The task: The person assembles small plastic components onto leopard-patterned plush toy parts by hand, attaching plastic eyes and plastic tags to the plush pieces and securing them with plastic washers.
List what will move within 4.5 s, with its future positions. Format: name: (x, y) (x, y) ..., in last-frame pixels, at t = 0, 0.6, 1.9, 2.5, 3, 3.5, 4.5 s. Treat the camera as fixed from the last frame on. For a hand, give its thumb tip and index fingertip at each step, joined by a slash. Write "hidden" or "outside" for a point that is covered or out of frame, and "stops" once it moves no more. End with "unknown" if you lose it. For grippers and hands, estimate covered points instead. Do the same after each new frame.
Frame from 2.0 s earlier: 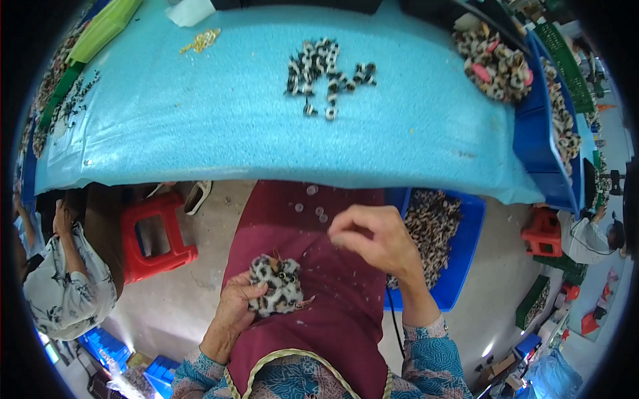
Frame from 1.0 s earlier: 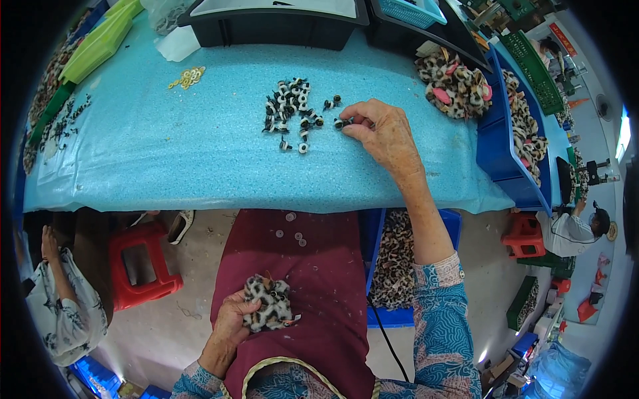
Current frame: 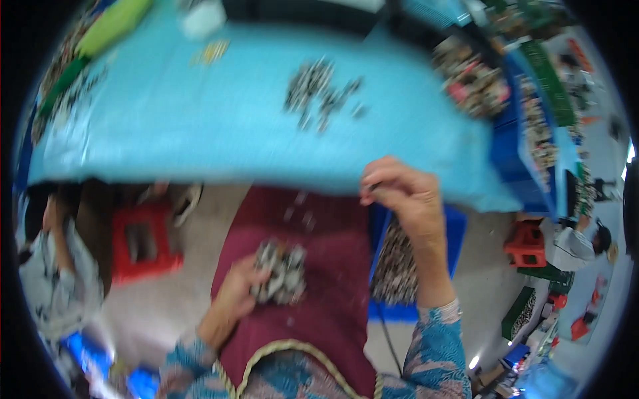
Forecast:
leopard-print plush piece: (279, 273) (286, 277) (289, 313) (291, 332) (291, 337) (289, 337) (280, 324)
black and white plastic eye: (373, 187) (296, 277) hidden hidden hidden hidden hidden
translucent plastic washer: (310, 224) (310, 224) (310, 224) (310, 224) (310, 224) (302, 242) hidden
left hand: (268, 270)/(277, 255) (281, 271)/(290, 257) (276, 317)/(282, 307) (278, 325)/(288, 316) (278, 330)/(287, 322) (272, 335)/(283, 324) (262, 318)/(267, 309)
right hand: (374, 191)/(366, 180) (303, 278)/(304, 265) (310, 323)/(307, 311) (322, 244)/(320, 239) (323, 227)/(323, 218) (304, 240)/(305, 233) (286, 310)/(282, 304)

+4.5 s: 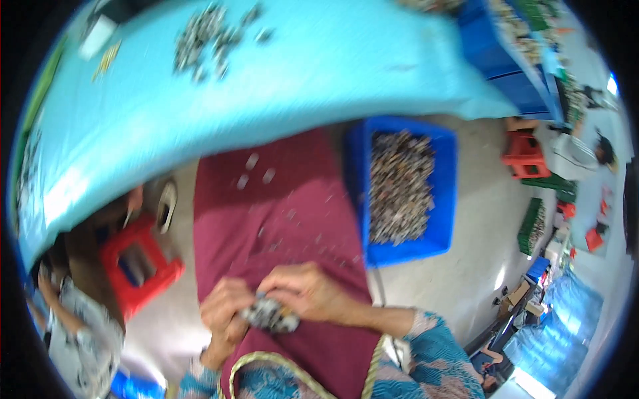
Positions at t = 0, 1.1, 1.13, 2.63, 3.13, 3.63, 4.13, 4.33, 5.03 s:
leopard-print plush piece: (269, 313) (266, 283) (265, 283) hidden hidden hidden hidden hidden hidden
leopard-print plush piece with pink lining: hidden hidden hidden outside outside (352, 65) (277, 206) (274, 237) (279, 220)
left hand: (250, 311)/(251, 300) (262, 282)/(266, 274) (262, 281)/(266, 273) unknown
right hand: (269, 296)/(264, 292) (269, 295)/(268, 282) (269, 294)/(268, 281) (435, 55)/(433, 49) (436, 7)/outside (407, 94)/(398, 81) (317, 191)/(307, 165) (294, 237)/(286, 211) (289, 232)/(297, 213)

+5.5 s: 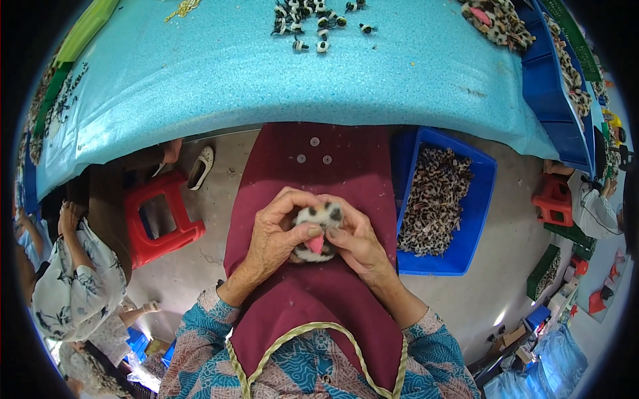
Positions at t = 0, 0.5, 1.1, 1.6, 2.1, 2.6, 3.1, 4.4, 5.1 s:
leopard-print plush piece with pink lining: (316, 230) (316, 225) (324, 224) (324, 234) (321, 228) (318, 226) (312, 233) (321, 234) (312, 213)
black and white plastic eye: (366, 29) (366, 29) (366, 29) (366, 29) (366, 29) (366, 29) (366, 29) (366, 29) (388, 38)
left hand: (316, 226)/(311, 202) (296, 205)/(307, 201) (314, 227)/(309, 226) (307, 238)/(305, 245) (310, 231)/(305, 239) (296, 221)/(296, 223) (313, 236)/(314, 219) (310, 217)/(324, 219) (295, 195)/(315, 192)
right hand: (331, 236)/(319, 199) (329, 230)/(320, 199) (328, 240)/(323, 200) (318, 241)/(324, 217) (319, 238)/(326, 217) (319, 236)/(316, 225) (350, 211)/(345, 203) (364, 187)/(364, 181) (391, 51)/(390, 43)

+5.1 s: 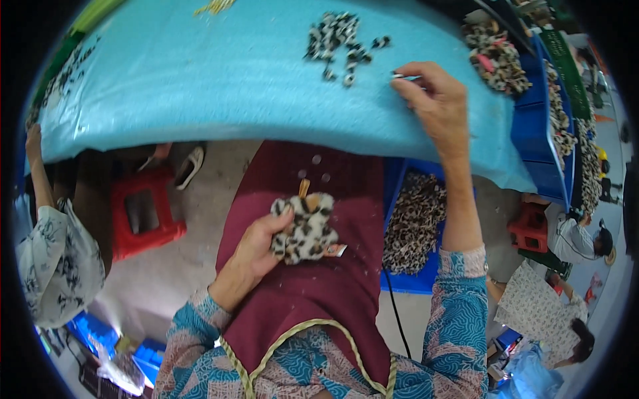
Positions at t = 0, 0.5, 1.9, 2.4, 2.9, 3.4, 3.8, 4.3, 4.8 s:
leopard-print plush piece with pink lining: (305, 228) (323, 233) (334, 255) (344, 258) (333, 296) (331, 295) (347, 285) (314, 265) (326, 271)
black and white plastic eye: (401, 77) (359, 222) hidden hidden hidden hidden hidden hidden hidden
translucent plastic washer: (326, 178) (326, 178) (326, 178) (326, 178) (326, 178) (326, 178) (324, 201) (322, 231) (339, 248)
left hand: (288, 209)/(306, 207) (308, 210)/(324, 211) (343, 260)/(339, 246) (337, 264)/(342, 246) (326, 303)/(335, 293) (325, 289)/(324, 288) (328, 290)/(331, 287) (301, 277)/(303, 263) (304, 277)/(315, 269)
right hand: (398, 86)/(398, 77) (357, 228)/(356, 217) (350, 255)/(349, 249) (369, 241)/(365, 225) (345, 308)/(351, 301) (338, 304)/(339, 294) (352, 176)/(347, 167) (307, 226)/(305, 221) (326, 250)/(317, 247)

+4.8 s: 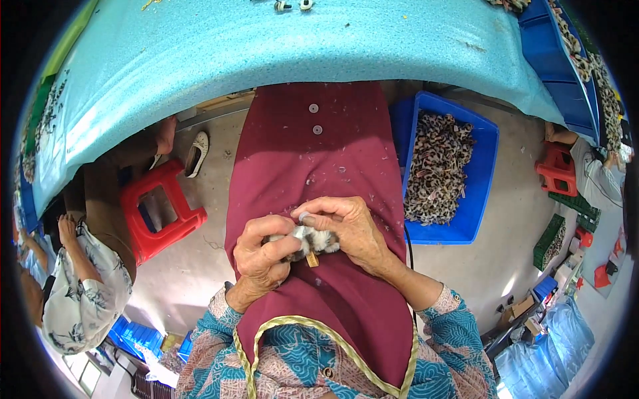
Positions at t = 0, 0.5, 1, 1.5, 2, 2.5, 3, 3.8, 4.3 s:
leopard-print plush piece with pink lining: (310, 241) (310, 247) (310, 246) (302, 231) (278, 220) (269, 218) (299, 223) (300, 221) (300, 214)
left hand: (289, 250)/(296, 241) (297, 254)/(300, 250) (292, 255)/(298, 247) (288, 226)/(292, 208) (272, 222)/(279, 207) (262, 222)/(270, 205) (291, 227)/(301, 205) (299, 229)/(306, 202) (302, 216)/(307, 200)
right hand: (307, 217)/(298, 215) (308, 225)/(299, 220) (308, 225)/(299, 221) (311, 216)/(303, 213) (289, 230)/(296, 220) (282, 219)/(292, 216) (303, 194)/(308, 192) (317, 193)/(314, 182) outside

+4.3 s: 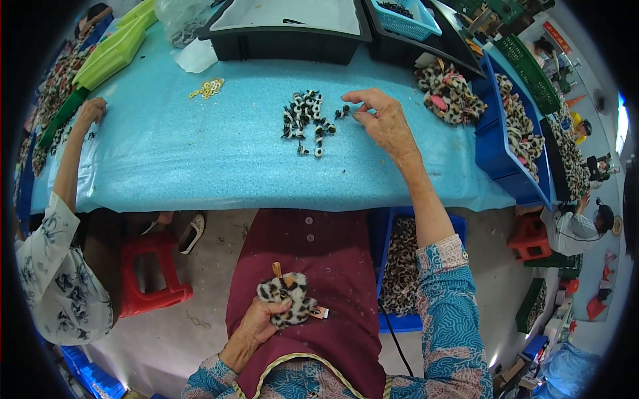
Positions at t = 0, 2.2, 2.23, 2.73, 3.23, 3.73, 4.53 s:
leopard-print plush piece with pink lining: (287, 299) (295, 302) (296, 302) (289, 307) (285, 337) (283, 352) (274, 352)
black and white plastic eye: (345, 110) (293, 300) (293, 300) hidden hidden hidden hidden
left hand: (288, 301)/(293, 289) (308, 316)/(300, 298) (309, 316)/(302, 298) (296, 317)/(293, 299) (296, 338)/(291, 316) (282, 363)/(282, 344) (279, 361)/(272, 347)
right hand: (356, 114)/(348, 99) (320, 290)/(313, 281) (320, 289)/(313, 278) (303, 300)/(300, 288) (308, 338)/(308, 329) (309, 345)/(308, 342) (299, 348)/(297, 347)

